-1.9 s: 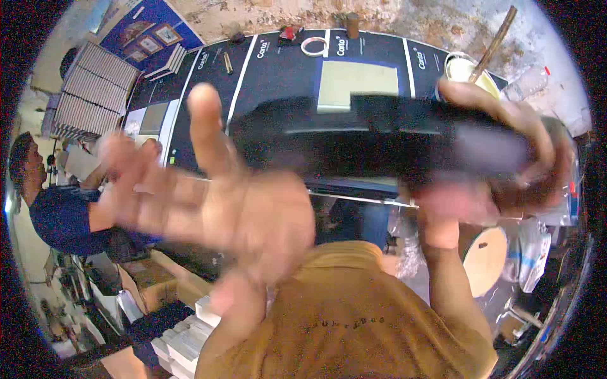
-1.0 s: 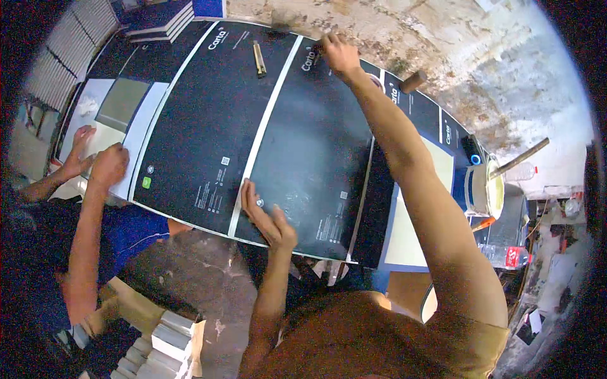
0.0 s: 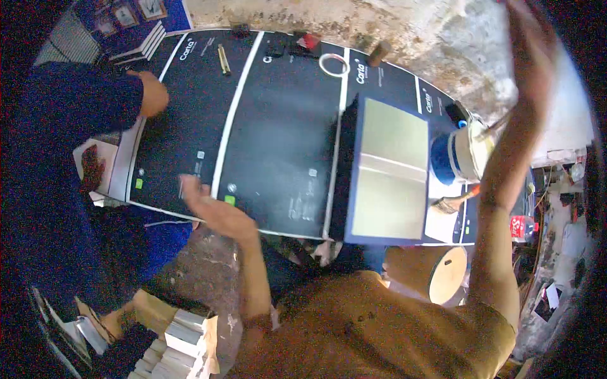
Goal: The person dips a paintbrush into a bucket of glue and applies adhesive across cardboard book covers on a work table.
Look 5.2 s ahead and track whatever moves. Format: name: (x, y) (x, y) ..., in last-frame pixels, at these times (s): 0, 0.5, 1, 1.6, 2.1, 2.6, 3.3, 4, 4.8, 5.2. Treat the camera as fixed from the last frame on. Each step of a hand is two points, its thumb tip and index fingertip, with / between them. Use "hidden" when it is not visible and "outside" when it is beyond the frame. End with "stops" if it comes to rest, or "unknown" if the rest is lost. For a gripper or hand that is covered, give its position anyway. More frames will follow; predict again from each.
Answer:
paintbrush with orange-tipped handle: (453, 201) (453, 201) (453, 201) (453, 201) (453, 201) (453, 201) (453, 201) (453, 201) (518, 235) (489, 148)
right hand: (501, 1)/outside (536, 323)/(555, 314) (531, 324)/(548, 315) (527, 318)/(544, 304) (528, 308)/(543, 290) (523, 310)/(537, 293) (527, 321)/(538, 306) (477, 213)/(488, 210) (525, 241)/(527, 237) (499, 145)/(499, 147)

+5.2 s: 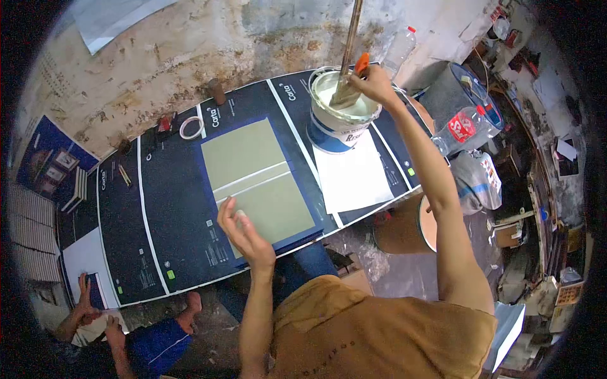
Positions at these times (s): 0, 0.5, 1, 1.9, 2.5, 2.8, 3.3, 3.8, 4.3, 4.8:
paintbrush with orange-tipped handle: (351, 85) (363, 77) (329, 66) (286, 181) (333, 185) (294, 173) (245, 142) (267, 106) (230, 99) (196, 103)
left hand: (239, 217)/(234, 199) (238, 219)/(234, 202) (202, 229)/(209, 208) (196, 241)/(213, 215) (198, 238)/(214, 214) (202, 234)/(218, 214) (216, 220)/(225, 210) (217, 220)/(228, 213) stops
right hand: (351, 75)/(360, 75) (353, 55)/(366, 65) (302, 64)/(308, 46) (266, 190)/(281, 188) (313, 183)/(327, 186) (274, 177)/(287, 166) (232, 145)/(250, 137) (257, 99)/(268, 95) (219, 107)/(226, 103) (193, 118)/(196, 109)

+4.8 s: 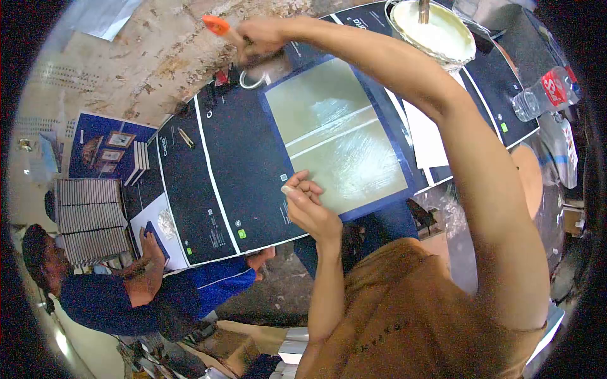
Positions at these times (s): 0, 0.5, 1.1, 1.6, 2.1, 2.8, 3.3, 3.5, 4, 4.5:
paintbrush with orange-tipped handle: (249, 49) (308, 34) (401, 48) (460, 101) (434, 165) (285, 145) (262, 153) (289, 198) (297, 187) (333, 282)
left hand: (286, 188)/(307, 173) (285, 190)/(306, 172) (285, 192)/(304, 175) (288, 190)/(306, 175) (286, 189)/(309, 172) (271, 49)/(288, 85) (277, 47)/(288, 61) (276, 49)/(287, 60) (289, 53)/(289, 75) (291, 60)/(284, 75)
right hand: (247, 65)/(249, 55) (295, 36)/(309, 23) (380, 51)/(403, 52) (446, 90)/(452, 90) (418, 163)/(430, 166) (296, 142)/(277, 132) (271, 162)/(255, 152) (290, 193)/(271, 181) (308, 202)/(290, 184) (341, 283)/(319, 267)

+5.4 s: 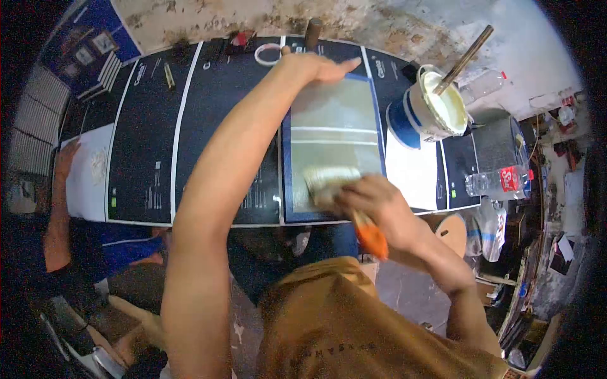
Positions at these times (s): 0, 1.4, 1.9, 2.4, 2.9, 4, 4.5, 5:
paintbrush with orange-tipped handle: (347, 205) (416, 216) (461, 196) (391, 112) (384, 44) (371, 69) (412, 108) (408, 120)
left hand: (360, 66)/(326, 69) (358, 70)/(322, 66) (341, 82)/(321, 66) (326, 203)/(308, 165) (323, 198)/(304, 160) (320, 207)/(306, 160) (318, 212)/(302, 163) (313, 212)/(296, 162)
right hand: (356, 215)/(342, 199) (424, 232)/(419, 221) (455, 206)/(455, 195) (387, 103)/(397, 113) (376, 44)/(381, 41) (368, 76)/(366, 71) (406, 117)/(410, 120) (407, 129)/(408, 126)

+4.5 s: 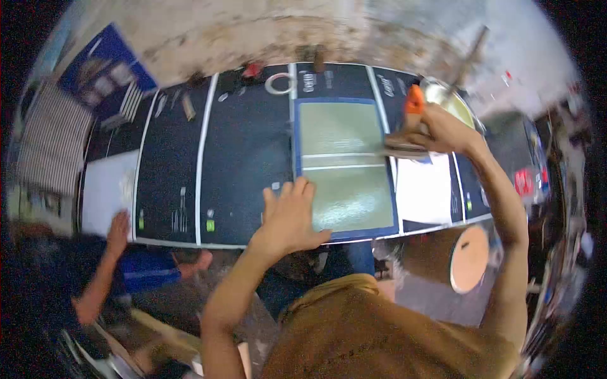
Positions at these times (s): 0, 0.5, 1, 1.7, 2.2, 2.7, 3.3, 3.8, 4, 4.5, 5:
paintbrush with orange-tipped handle: (410, 128) (406, 140) (375, 139) (459, 169) (456, 208) (335, 256) (502, 163) (461, 100) (471, 104) (472, 98) (358, 97)
blue-edged cardboard book cover: (343, 161) (343, 161) (343, 161) (348, 162) (350, 163) (343, 164) (272, 167) (115, 187) stops
left hand: (326, 232)/(310, 189) (322, 233)/(305, 188) (323, 233)/(307, 188) (302, 159)/(286, 152) (301, 158)/(294, 159) (299, 158)/(292, 159) (223, 174)/(223, 167) (152, 196)/(149, 191) (151, 184)/(141, 173) (313, 220)/(296, 185) (328, 196)/(322, 181)
right hand: (404, 138)/(410, 140) (406, 150)/(407, 146) (377, 143)/(384, 136) (454, 158)/(456, 165) (437, 207)/(443, 192) (341, 261)/(321, 246) (501, 176)/(503, 153) (457, 91)/(462, 103) (466, 91)/(473, 105) (463, 85)/(470, 88) (350, 93)/(361, 70)

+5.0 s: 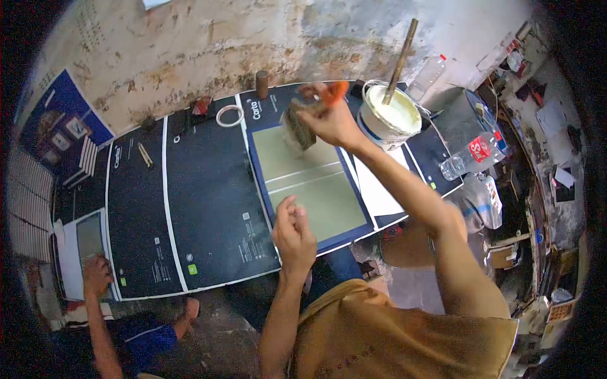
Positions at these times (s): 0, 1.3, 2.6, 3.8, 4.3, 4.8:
paintbrush with orange-tipped handle: (309, 114) (372, 190) (329, 114) (274, 81) (317, 101) (363, 109)
left hand: (301, 211)/(292, 198) (277, 222)/(280, 204) (299, 211)/(293, 206) (295, 214)/(296, 208) (293, 210)/(296, 211) (293, 208)/(297, 214)
right hand: (301, 111)/(307, 88) (370, 179)/(377, 181) (330, 120)/(329, 118) (274, 87)/(270, 86) (313, 106)/(310, 104) (352, 113)/(357, 113)

